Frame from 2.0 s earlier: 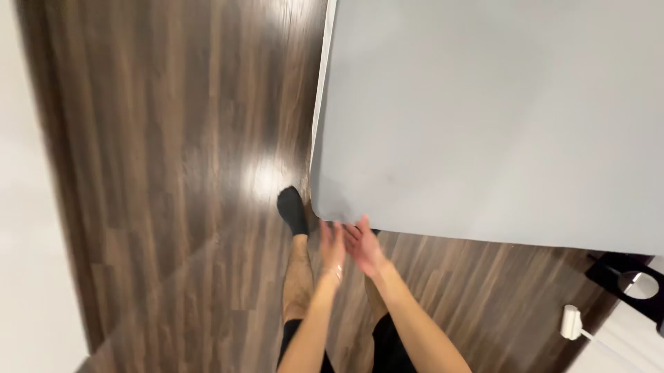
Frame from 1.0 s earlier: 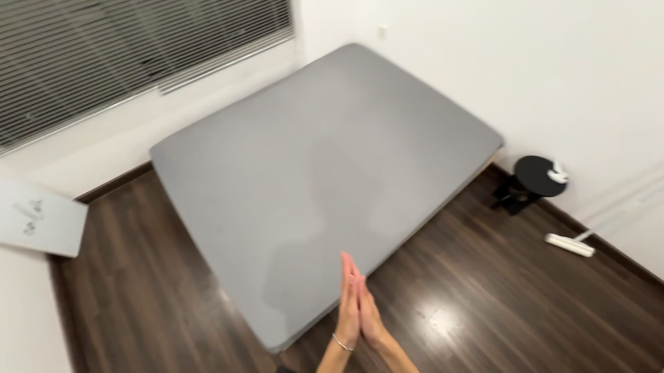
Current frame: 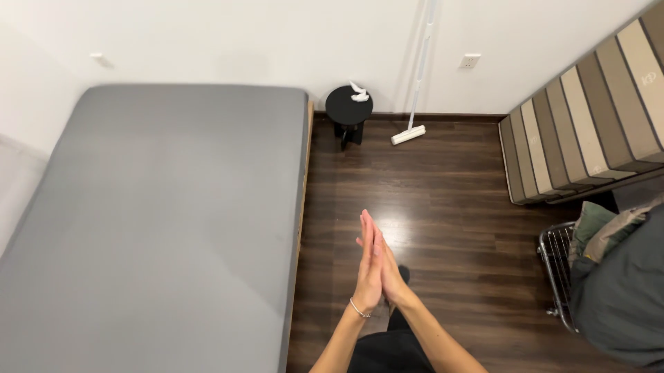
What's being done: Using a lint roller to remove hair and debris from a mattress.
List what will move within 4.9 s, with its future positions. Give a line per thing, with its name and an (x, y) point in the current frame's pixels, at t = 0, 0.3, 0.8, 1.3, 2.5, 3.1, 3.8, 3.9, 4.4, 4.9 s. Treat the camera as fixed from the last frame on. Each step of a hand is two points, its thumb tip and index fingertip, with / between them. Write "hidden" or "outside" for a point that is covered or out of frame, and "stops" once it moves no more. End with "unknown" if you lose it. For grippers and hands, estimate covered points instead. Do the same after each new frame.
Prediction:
white long-handled lint roller: (420, 75) (420, 75) (420, 75) (430, 27) (376, 131) (401, 218) (385, 255) (389, 253) (467, 257) (448, 242)
white plastic roller cover: (409, 135) (409, 135) (409, 135) (403, 124) (346, 363) outside (191, 264) (201, 244) (290, 201) (331, 158)
left hand: (370, 245)/(362, 216) (398, 153)/(391, 141) (388, 64)/(389, 66) (395, 45)/(395, 48) (354, 225)/(358, 215) (381, 249)/(377, 246) (402, 251)/(384, 253) (401, 246)/(389, 249) (399, 200)/(393, 210) (390, 162)/(392, 177)
right hand: (377, 239)/(367, 217) (411, 150)/(400, 144) (460, 31)/(459, 32) (427, 25)/(440, 16) (391, 66)/(370, 76) (399, 199)/(377, 205) (427, 231)/(405, 236) (456, 180)/(435, 184) (410, 146)/(361, 153) (339, 34)/(320, 37)

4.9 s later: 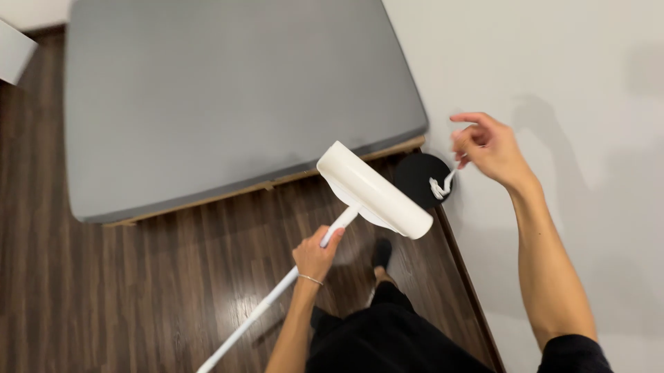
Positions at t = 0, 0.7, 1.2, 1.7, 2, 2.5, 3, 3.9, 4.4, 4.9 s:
white long-handled lint roller: (268, 301) (307, 281) (324, 277) (323, 253) (322, 256) (342, 237) (368, 208) (381, 194) (389, 204) (404, 164)
white plastic roller cover: (378, 189) (426, 185) (419, 201) (428, 196) (438, 214) stops
left hand: (342, 230)/(334, 238) (359, 226)/(352, 238) (360, 229)/(353, 238) (365, 214)/(356, 217) (360, 208)/(353, 215) (330, 165)/(338, 171) (351, 172)/(336, 151) (387, 211)/(375, 196) (394, 217)/(393, 215) (415, 182)/(412, 179)
right hand: (457, 136)/(454, 120) (421, 173)/(435, 144) (416, 187)/(431, 174) (411, 200)/(431, 193) (353, 275)/(354, 259) (333, 257)/(337, 235) (382, 238)/(383, 239) (382, 217)/(391, 204) (386, 217)/(394, 211) (411, 168)/(410, 165)

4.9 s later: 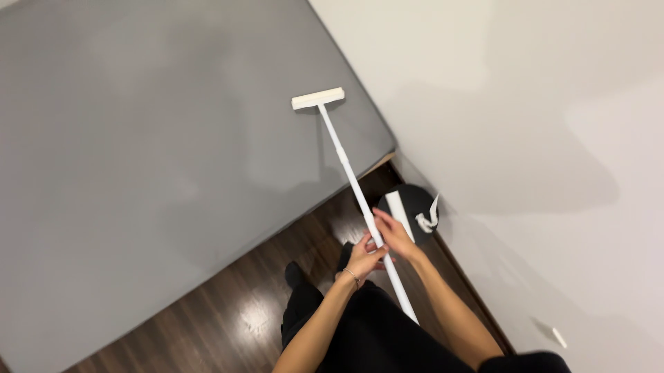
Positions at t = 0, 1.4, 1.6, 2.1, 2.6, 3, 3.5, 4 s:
white long-handled lint roller: (368, 218) (306, 105) (308, 80) outside outside outside outside outside
left hand: (386, 246)/(381, 233) (334, 134)/(337, 124) (335, 113)/(335, 102) (325, 99)/(328, 93) (306, 88)/(311, 83) (302, 88)/(307, 84) (311, 72)/(311, 67) (327, 32)/(325, 24)
right hand: (376, 220)/(373, 210) (358, 147)/(357, 165) (361, 129)/(368, 148) (325, 44)/(339, 64) (317, 12)/(327, 31) outside outside (377, 16)/(383, 30)

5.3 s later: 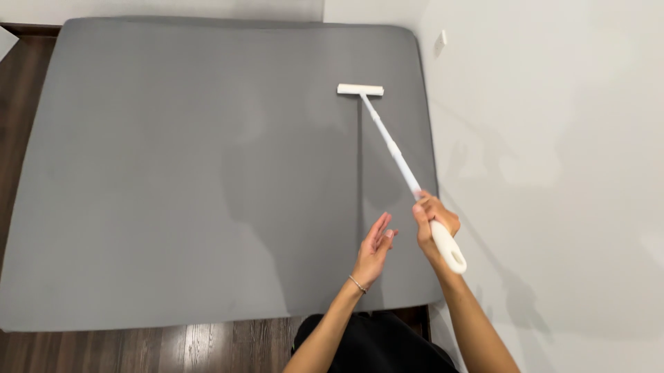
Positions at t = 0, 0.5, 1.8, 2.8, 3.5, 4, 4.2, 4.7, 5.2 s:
white long-handled lint roller: (394, 150) (438, 284) outside outside outside outside outside outside outside
left hand: (391, 232)/(385, 213) (437, 299)/(425, 265) outside/(391, 351) (287, 372)/(256, 354) outside outside outside outside outside
right hand: (420, 199)/(423, 221) (494, 354)/outside outside outside outside outside outside outside outside

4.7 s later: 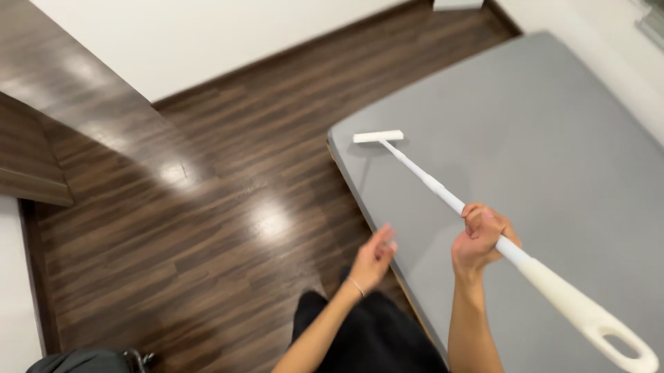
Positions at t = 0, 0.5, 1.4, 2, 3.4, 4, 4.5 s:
white long-handled lint roller: (433, 184) (401, 131) (408, 29) (460, 14) outside outside outside
left hand: (394, 248)/(387, 226) (378, 185)/(376, 169) (383, 87)/(392, 93) (411, 49)/(416, 58) outside outside outside
right hand: (483, 210)/(476, 225) (440, 161)/(434, 184) (406, 47)/(392, 64) (461, 30)/(443, 45) outside outside outside

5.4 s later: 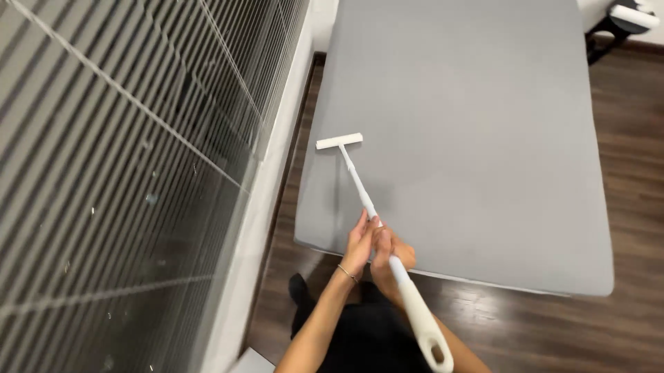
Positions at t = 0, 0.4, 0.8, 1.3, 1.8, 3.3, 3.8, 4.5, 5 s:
white long-handled lint roller: (366, 201) (376, 208) (378, 197) (385, 195) (381, 185) (372, 113) (394, 205) outside outside
left hand: (376, 219)/(379, 211) (374, 219)/(387, 218) (374, 214)/(386, 212) (379, 206)/(393, 208) (384, 204)/(389, 199) (361, 202)/(365, 198) (379, 254)/(374, 235) outside/(438, 371) outside
right hand: (387, 231)/(377, 243) (388, 231)/(377, 238) (383, 218)/(382, 239) (376, 221)/(380, 238) (384, 253)/(386, 275) (369, 180)/(373, 189) (397, 273)/(397, 295) outside outside

